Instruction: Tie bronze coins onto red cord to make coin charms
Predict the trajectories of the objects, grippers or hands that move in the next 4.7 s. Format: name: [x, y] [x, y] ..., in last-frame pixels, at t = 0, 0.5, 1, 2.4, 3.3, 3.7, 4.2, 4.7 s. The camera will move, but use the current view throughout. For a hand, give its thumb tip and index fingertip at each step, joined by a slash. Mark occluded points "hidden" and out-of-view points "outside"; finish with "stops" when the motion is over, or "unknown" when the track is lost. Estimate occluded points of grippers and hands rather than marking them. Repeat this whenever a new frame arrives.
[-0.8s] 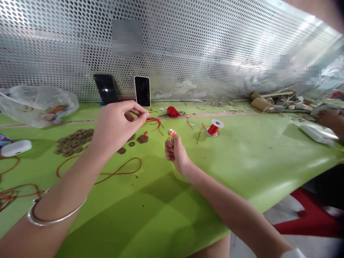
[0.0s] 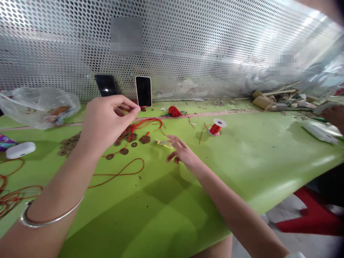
yellow lighter: [163, 144] [161, 142] [161, 142] [175, 139] [182, 129] [186, 138] stops
long red cord: [115, 176] [113, 176] [114, 176] [112, 177] [112, 176] [111, 178] [45, 197] [49, 193]
left hand: [138, 110]/[138, 111] [135, 108]/[135, 110] [134, 108]/[134, 111] [141, 115]/[141, 116] [140, 116]/[141, 117] [142, 124]/[141, 127] [139, 164]/[138, 169] [140, 173]/[140, 178]
right hand: [170, 142]/[166, 141] [172, 141]/[170, 143] [175, 143]/[173, 144] [179, 144]/[178, 138] [186, 136]/[182, 128] [183, 139]/[179, 131] [155, 162]/[148, 146] [156, 159]/[152, 160]

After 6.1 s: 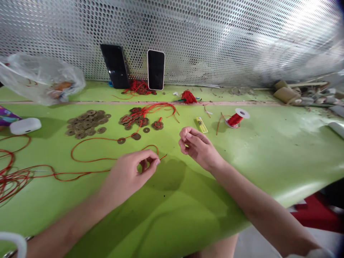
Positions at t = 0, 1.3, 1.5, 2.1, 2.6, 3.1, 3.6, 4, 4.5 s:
yellow lighter: [201, 125] [187, 129] [182, 134] [176, 142] [172, 144] [182, 137] [197, 129] [191, 131] [191, 131]
long red cord: [58, 176] [53, 178] [52, 178] [49, 181] [52, 179] [53, 176] [55, 175] [56, 178] [48, 183]
left hand: [159, 162]/[157, 169] [154, 149]/[154, 155] [154, 148]/[153, 154] [162, 141]/[160, 149] [160, 143]/[157, 151] [169, 158]/[167, 165] [137, 161]/[140, 157] [144, 174]/[149, 179] [147, 172]/[151, 174]
right hand: [185, 135]/[185, 139] [190, 136]/[190, 136] [178, 142]/[181, 141] [178, 132]/[176, 155] [172, 140]/[167, 149] [170, 144]/[170, 149] [195, 132]/[195, 127] [171, 164]/[166, 157] [178, 164]/[178, 165]

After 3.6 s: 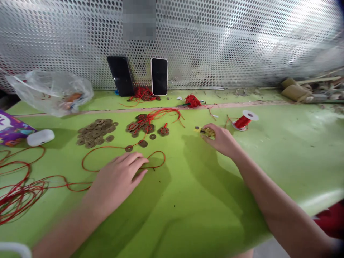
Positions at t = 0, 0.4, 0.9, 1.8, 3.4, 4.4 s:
long red cord: [70, 185] [71, 188] [65, 195] [119, 175] [135, 165] [105, 174]
left hand: [146, 169]/[148, 164] [154, 182]/[158, 186] [158, 180]/[162, 183] [62, 135]/[80, 136] [128, 157]/[131, 156] [99, 152]/[98, 145]
right hand: [203, 136]/[201, 131] [180, 171]/[174, 164] [189, 172]/[189, 173] [289, 109]/[283, 112] [224, 129]/[229, 121] [119, 145]/[124, 147]

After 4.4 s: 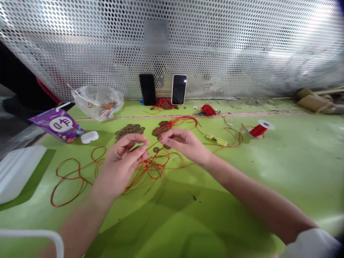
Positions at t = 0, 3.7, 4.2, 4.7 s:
long red cord: [150, 163] hidden [216, 161] [228, 163]

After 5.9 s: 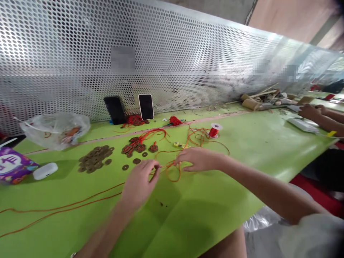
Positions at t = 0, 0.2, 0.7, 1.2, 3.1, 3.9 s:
long red cord: [172, 166] [160, 159] [156, 165] [158, 144] [129, 178] [133, 183]
left hand: [158, 169]/[160, 170] [150, 162]/[149, 162] [144, 162]/[143, 164] [119, 155]/[115, 154] [72, 161]/[70, 157] [125, 185]/[125, 184]
right hand: [184, 169]/[177, 168] [171, 163]/[169, 163] [164, 163]/[165, 164] [184, 136]/[185, 139] [225, 119]/[225, 121] [134, 185]/[136, 184]

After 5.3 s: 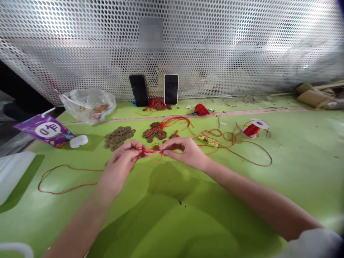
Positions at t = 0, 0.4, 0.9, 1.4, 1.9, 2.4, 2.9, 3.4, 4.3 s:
long red cord: [153, 152] [156, 156] [161, 156] [162, 155] [165, 155] [162, 157] [165, 160] [162, 161] [167, 157]
left hand: [141, 151]/[140, 150] [147, 154]/[146, 152] [159, 154]/[156, 155] [158, 154]/[155, 155] [156, 158]/[161, 156] [159, 158]/[161, 154] [159, 161]/[164, 162] [158, 162]/[161, 164] [153, 167]/[164, 152]
right hand: [163, 154]/[160, 152] [161, 158]/[158, 154] [162, 154]/[160, 154] [168, 147]/[168, 147] [173, 136]/[175, 139] [169, 150]/[169, 147] [168, 154]/[162, 155] [164, 162]/[164, 161] [171, 155]/[173, 154]

